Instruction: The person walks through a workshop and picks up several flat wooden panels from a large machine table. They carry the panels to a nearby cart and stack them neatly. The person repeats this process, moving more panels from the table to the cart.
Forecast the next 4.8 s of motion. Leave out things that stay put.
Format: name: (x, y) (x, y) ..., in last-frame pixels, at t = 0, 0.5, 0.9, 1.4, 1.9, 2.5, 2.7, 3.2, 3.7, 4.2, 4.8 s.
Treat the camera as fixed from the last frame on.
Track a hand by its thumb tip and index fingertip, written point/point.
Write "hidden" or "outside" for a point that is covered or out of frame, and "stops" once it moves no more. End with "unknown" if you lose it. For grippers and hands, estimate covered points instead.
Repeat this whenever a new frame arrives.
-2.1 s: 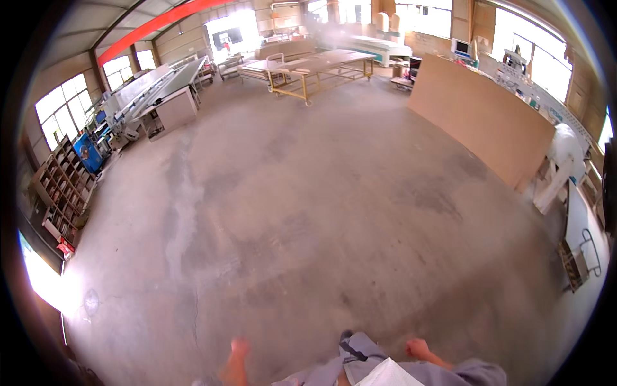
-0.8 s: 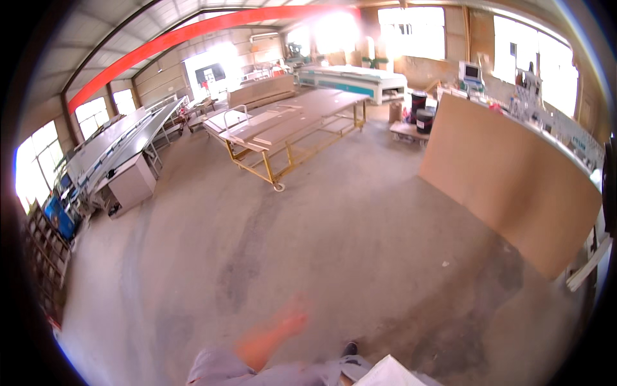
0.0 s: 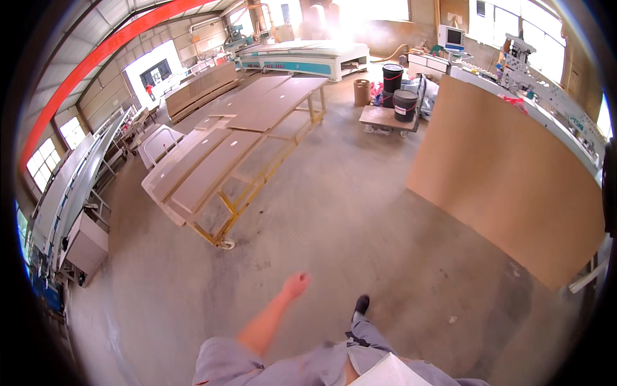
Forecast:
left hand: (309, 277)/(306, 275) (293, 266)/(290, 269) (317, 144)/(315, 147) (327, 125)/(324, 128) (332, 80)/(331, 82) (326, 86)/(325, 88) (326, 85)/(325, 86) (337, 58)/(336, 59) (352, 65)/(350, 66) (370, 49)/(369, 49) (376, 49)/(375, 50)
right hand: (408, 363)/(408, 365) (390, 199)/(389, 201) (383, 174)/(385, 177) (380, 115)/(380, 117) (373, 101)/(373, 102) (360, 67)/(360, 69) (359, 68)/(358, 69) (370, 70)/(370, 71) (379, 59)/(379, 60) (385, 62)/(385, 62) (393, 52)/(393, 53)

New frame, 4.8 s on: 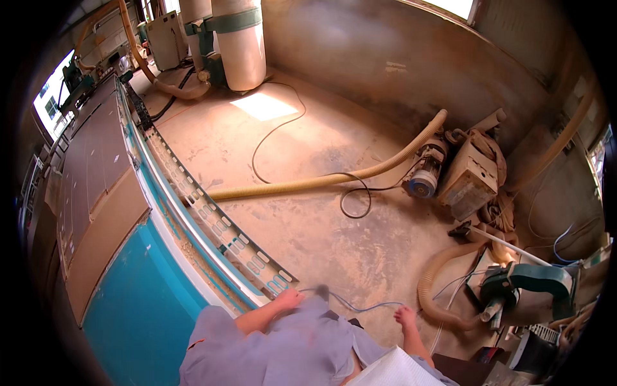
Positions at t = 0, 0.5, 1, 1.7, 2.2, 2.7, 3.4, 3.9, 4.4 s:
left hand: (305, 297)/(297, 302) (279, 149)/(276, 153) (281, 176)/(278, 181) (267, 121)/(266, 124) (290, 85)/(291, 90) (307, 97)/(308, 101) (377, 138)/(377, 138) (377, 168)/(377, 172) (399, 255)/(399, 253)
right hand: (399, 309)/(398, 308) (393, 224)/(392, 226) (345, 114)/(346, 115) (338, 65)/(341, 66) (339, 30)/(344, 29) (305, 68)/(305, 70) (282, 120)/(282, 119) (276, 221)/(276, 226) (301, 255)/(297, 251)

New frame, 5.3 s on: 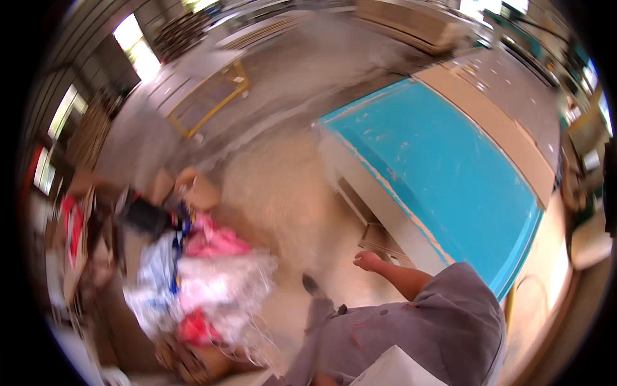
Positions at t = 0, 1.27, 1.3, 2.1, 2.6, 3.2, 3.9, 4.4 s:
long narrow wooden panel: hidden (458, 66) (458, 66) (458, 66) (462, 62) (463, 65) (470, 88) (459, 91)
left hand: (295, 350)/(297, 352) (248, 100)/(247, 101) (252, 90)/(251, 92) (335, 67)/(333, 68) (408, 49)/(407, 51) (423, 55)/(423, 56) (423, 58)/(421, 58) (425, 63)/(424, 64)
right hand: (354, 263)/(356, 259) (320, 115)/(322, 119) (321, 113)/(323, 117) (415, 71)/(420, 73) (452, 71)/(463, 74) (454, 69)/(457, 72) (449, 85)/(449, 87) (449, 92)/(452, 94)

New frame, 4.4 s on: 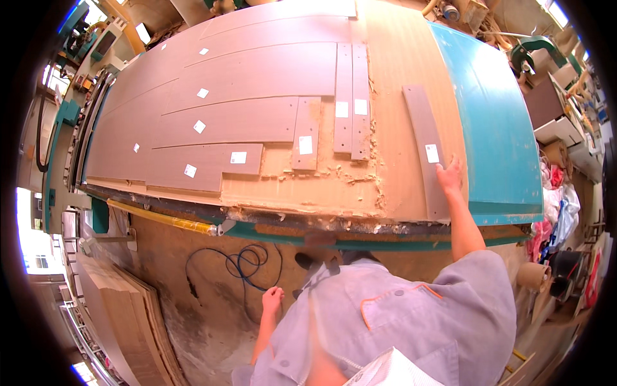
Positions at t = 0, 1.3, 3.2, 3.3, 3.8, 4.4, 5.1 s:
long narrow wooden panel with holes: (361, 101) (428, 140) hidden hidden hidden hidden hidden
short wooden panel with holes: (306, 133) (306, 133) (310, 130) (309, 130) (332, 157) (222, 283) (213, 307)
left hand: (280, 289)/(281, 289) (279, 281)/(280, 281) (277, 311)/(280, 315) (279, 316)/(284, 319) (274, 291)/(274, 296) (210, 282)/(210, 275) (209, 307)/(213, 299)
right hand: (439, 164)/(452, 154) (431, 195)/(441, 176) (300, 159)/(315, 130) (303, 159)/(317, 130) (351, 179)/(341, 170) (262, 273)/(234, 268) (249, 170)/(245, 145)

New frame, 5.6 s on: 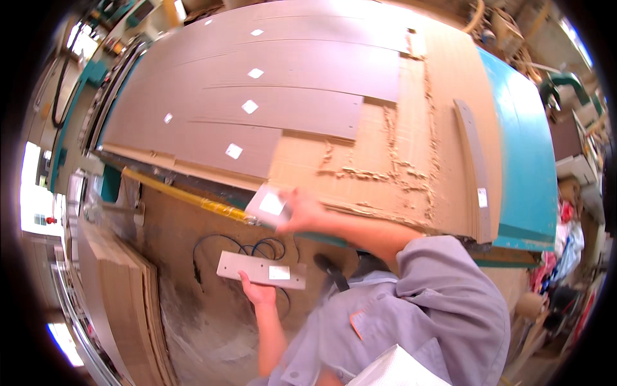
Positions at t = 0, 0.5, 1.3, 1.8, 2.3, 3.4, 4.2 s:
long narrow wooden panel: hidden hidden hidden (460, 170) (453, 163) outside outside
long narrow wooden panel with holes: hidden hidden (471, 162) (467, 170) (459, 161) outside outside
long narrow wooden panel with holes: (477, 169) (477, 169) (480, 183) (481, 171) (470, 161) outside outside
short wooden panel with holes: (261, 271) (295, 243) (294, 256) (287, 260) (279, 276) hidden hidden
small rectangular wooden panel: (270, 207) (294, 241) (292, 252) (285, 256) (278, 273) hidden hidden
left hand: (239, 272)/(250, 260) (285, 242)/(289, 231) (284, 254)/(287, 243) (278, 257)/(281, 248) (272, 276)/(274, 265) outside/(235, 385) outside
right hand: (284, 229)/(284, 195) (448, 178)/(463, 169) (456, 216)/(471, 221) (450, 216)/(481, 204) (451, 176)/(474, 162) outside outside

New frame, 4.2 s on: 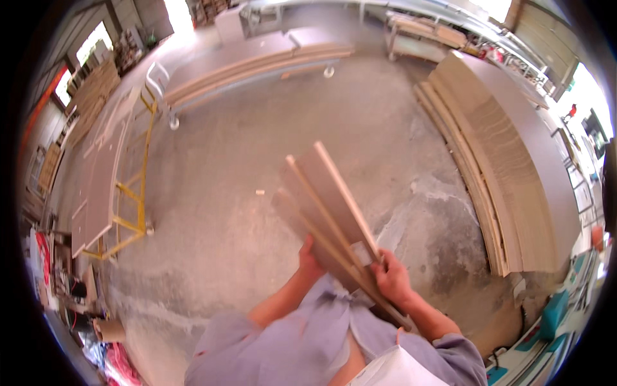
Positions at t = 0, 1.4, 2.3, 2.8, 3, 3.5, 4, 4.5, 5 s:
long narrow wooden panel: (323, 253) (357, 41) (388, 23) (397, 18) (401, 16) (408, 17) (413, 16) stops
long narrow wooden panel with holes: (333, 236) (360, 37) (391, 21) (399, 16) (402, 15) (406, 17) (407, 18) (408, 20) (412, 17)
long narrow wooden panel with holes: (349, 217) (412, 18) (434, 26) (438, 21) (441, 19) (443, 19) (434, 20) (432, 17) (430, 13)
short wooden panel with holes: hidden (363, 35) (389, 18) (397, 14) (400, 13) (405, 14) (407, 12) stops
small rectangular wooden panel: hidden (360, 33) (387, 17) (396, 12) (399, 12) (403, 12) stops
left hand: (307, 236)/(326, 227) (344, 30)/(351, 33) (379, 14)/(383, 16) (388, 9)/(390, 11) (392, 8)/(394, 10) (399, 9)/(399, 11) (405, 7)/(403, 9) stops
right hand: (376, 266)/(380, 251) (420, 34)/(423, 33) (445, 33)/(445, 33) (446, 28)/(447, 29) (448, 25)/(448, 25) (449, 23)/(449, 24) (436, 24)/(437, 24) (433, 22)/(433, 24) (423, 12)/(420, 12)

